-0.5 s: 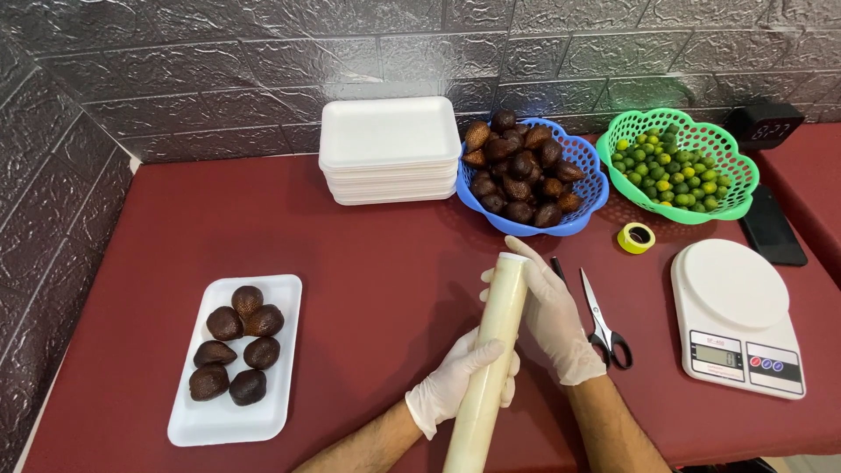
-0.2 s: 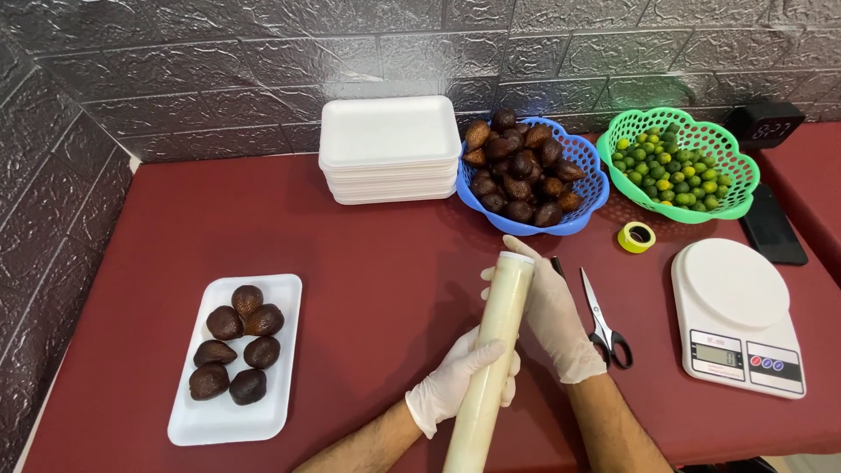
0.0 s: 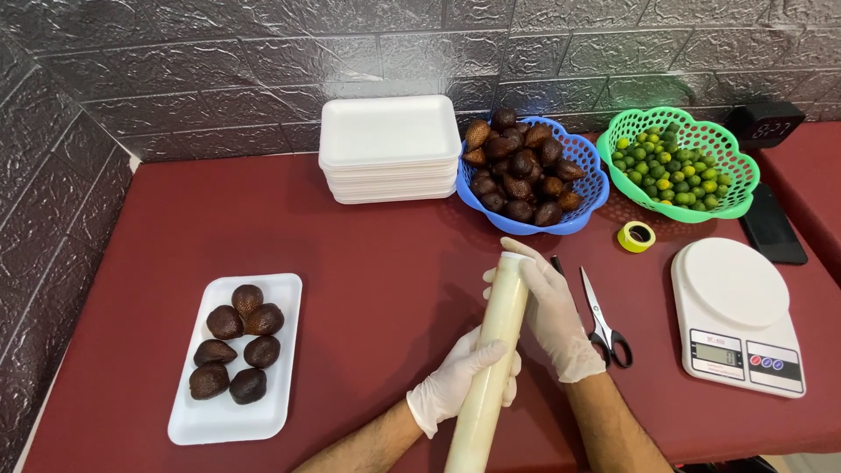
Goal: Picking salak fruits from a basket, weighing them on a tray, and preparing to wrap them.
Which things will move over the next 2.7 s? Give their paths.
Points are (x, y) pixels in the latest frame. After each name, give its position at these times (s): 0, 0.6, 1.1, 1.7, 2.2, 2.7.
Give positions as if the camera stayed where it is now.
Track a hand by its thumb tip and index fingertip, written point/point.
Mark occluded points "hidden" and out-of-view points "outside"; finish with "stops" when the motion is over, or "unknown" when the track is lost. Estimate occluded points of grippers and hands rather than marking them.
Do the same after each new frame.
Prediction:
roll of plastic wrap: (490, 364) (489, 363) (487, 362) (481, 355) (478, 353) (472, 353)
left hand: (506, 342)/(509, 345) (503, 339)/(507, 343) (502, 340)/(509, 342) (491, 330)/(504, 331) (485, 325)/(506, 323) (479, 320)/(496, 324)
right hand: (521, 259)/(500, 243) (524, 237)/(502, 236) (524, 254)/(504, 236) (499, 283)/(498, 236) (501, 281)/(478, 251) (489, 300)/(473, 254)

